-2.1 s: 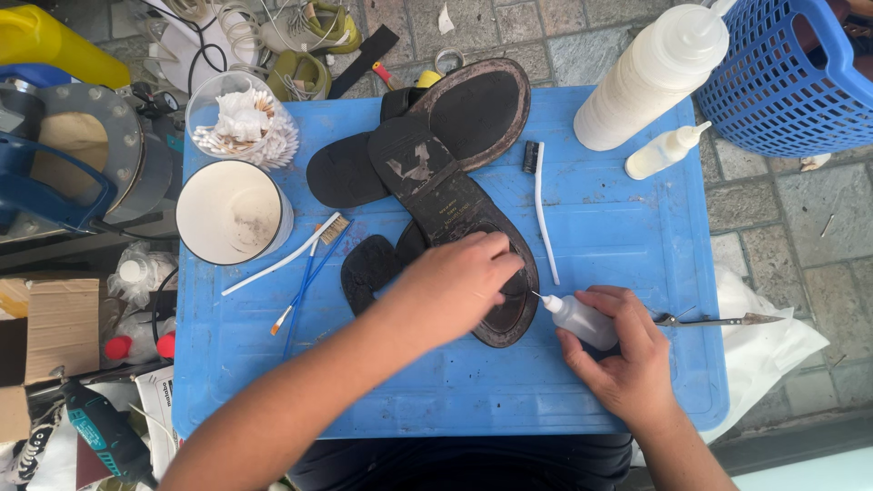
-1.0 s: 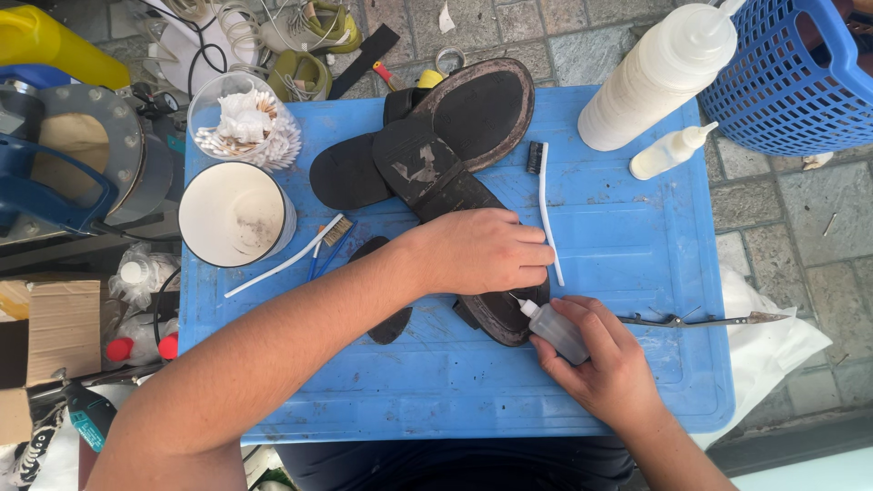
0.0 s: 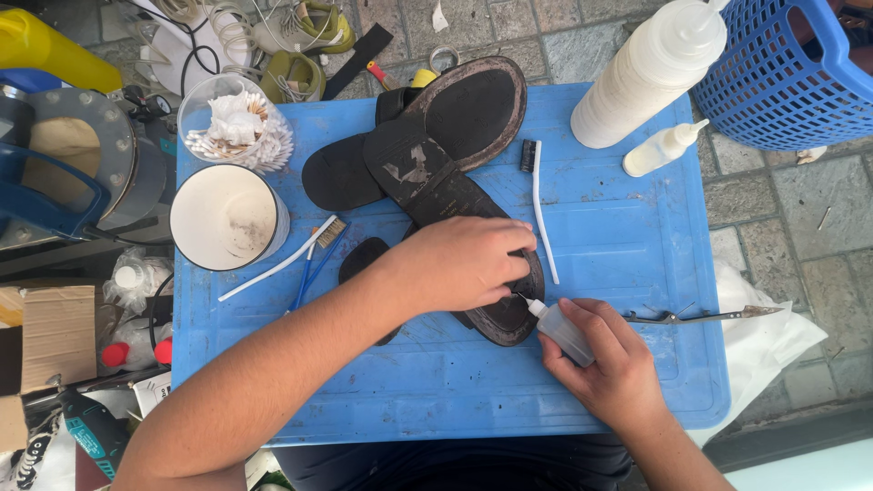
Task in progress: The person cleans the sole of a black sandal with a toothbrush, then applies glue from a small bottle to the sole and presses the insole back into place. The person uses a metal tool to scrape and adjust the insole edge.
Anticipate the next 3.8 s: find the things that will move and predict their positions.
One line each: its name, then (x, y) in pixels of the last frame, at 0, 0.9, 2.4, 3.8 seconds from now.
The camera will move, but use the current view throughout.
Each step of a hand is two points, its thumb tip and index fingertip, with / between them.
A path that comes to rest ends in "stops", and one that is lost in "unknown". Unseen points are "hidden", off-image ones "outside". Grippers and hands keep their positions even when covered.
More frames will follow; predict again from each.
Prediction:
small clear glue bottle: (563, 331) (561, 333) (614, 253) (614, 253)
double-ended metal scraper: (696, 316) (696, 316) (650, 329) (596, 344)
left hand: (505, 295)/(511, 276) (501, 291)/(490, 285) (470, 354)/(542, 228) (505, 338)/(541, 209)
right hand: (544, 337)/(563, 302) (542, 341)/(561, 304) (599, 325)/(606, 316) (552, 314)/(542, 303)

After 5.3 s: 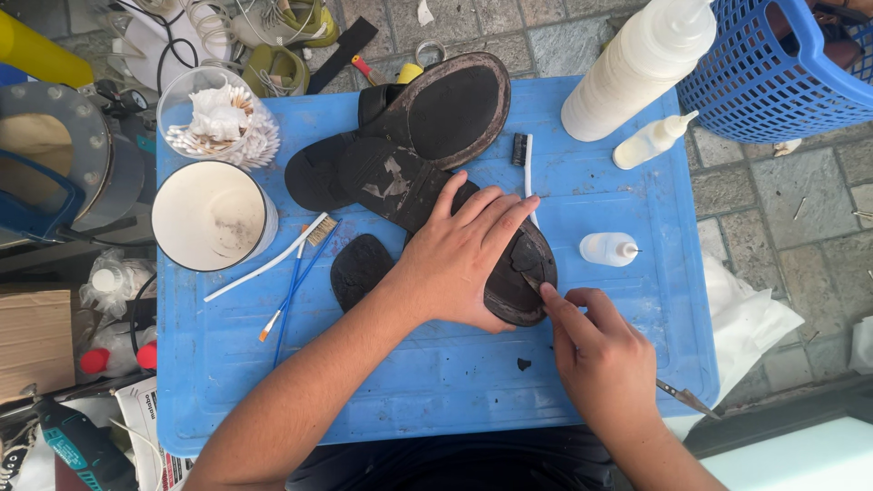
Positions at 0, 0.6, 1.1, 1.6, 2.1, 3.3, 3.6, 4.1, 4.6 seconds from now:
double-ended metal scraper: (621, 355) (607, 336) (609, 336) (595, 340) (594, 343) (597, 338) (595, 338) (599, 332) (602, 331)
left hand: (512, 331)/(532, 198) (514, 328)/(538, 199) (501, 339)/(529, 210) (502, 338)/(533, 209) (507, 332)/(539, 218) (493, 337)/(534, 211) (502, 328)/(535, 218) (505, 325)/(535, 216) (506, 327)/(545, 209)
right hand: (557, 316)/(544, 289) (559, 307)/(539, 282) (556, 314)/(557, 301) (554, 306)/(553, 308) (554, 305)/(555, 302) (551, 307)/(552, 295) (560, 310)/(551, 291) stops

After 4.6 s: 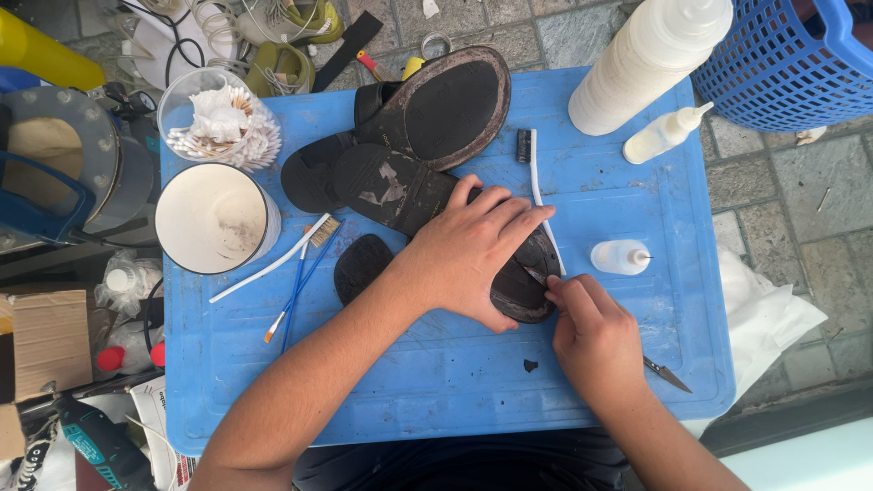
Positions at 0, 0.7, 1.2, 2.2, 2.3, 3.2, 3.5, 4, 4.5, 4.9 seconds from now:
double-ended metal scraper: (607, 331) (608, 339) (600, 374) (683, 209) (683, 215) (619, 211) (653, 212) stops
black sandal with worn sole: (449, 225) (451, 230) (453, 236) (442, 232) (442, 234) (431, 238) (445, 232) (468, 218) (467, 217) (468, 227)
left hand: (507, 328)/(547, 207) (527, 294)/(541, 216) (520, 294)/(522, 249) (514, 319)/(496, 285) (512, 318)/(495, 287) (495, 325)/(480, 295) (501, 309)/(480, 293) (508, 258)/(495, 270) (522, 258)/(508, 267) (515, 307)/(496, 284)
right hand: (568, 304)/(556, 287) (560, 320)/(557, 297) (555, 342)/(554, 318) (637, 218)/(632, 203) (634, 222)/(630, 207) (626, 210)/(620, 197) (573, 204)/(570, 189) unknown

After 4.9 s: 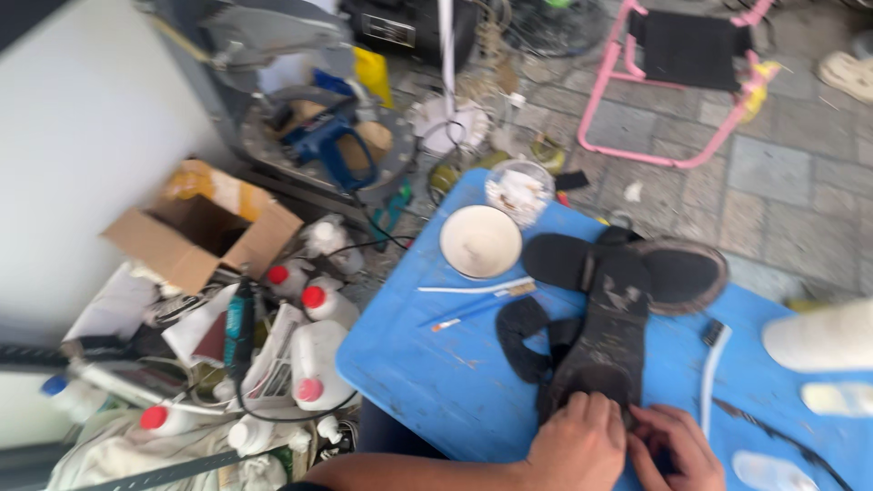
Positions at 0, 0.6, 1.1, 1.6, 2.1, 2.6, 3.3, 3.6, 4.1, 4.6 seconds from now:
small clear glue bottle: (772, 475) (772, 475) (665, 414) (648, 394) (645, 393) (647, 394) (647, 393) (651, 396) (696, 391) (731, 366)
black sandal with worn sole: (608, 349) (584, 350) (587, 341) (588, 339) (587, 340) (589, 342) (588, 340) (589, 339) (590, 338) (603, 338)
left hand: (614, 438)/(606, 409) (576, 426)/(573, 419) (577, 416)/(569, 409) (579, 416)/(572, 408) (575, 412)/(570, 399) (578, 414)/(572, 402) (574, 423)/(567, 408) (567, 439)/(563, 426) (588, 475)/(599, 424) (603, 435)/(578, 416)
right hand: (634, 439)/(641, 415) outside (649, 436)/(655, 388) (641, 421)/(621, 381) (643, 421)/(619, 382) (643, 423)/(618, 385) (638, 422)/(620, 384) (639, 422)/(624, 384) (656, 404)/(688, 370) (715, 376)/(766, 363)

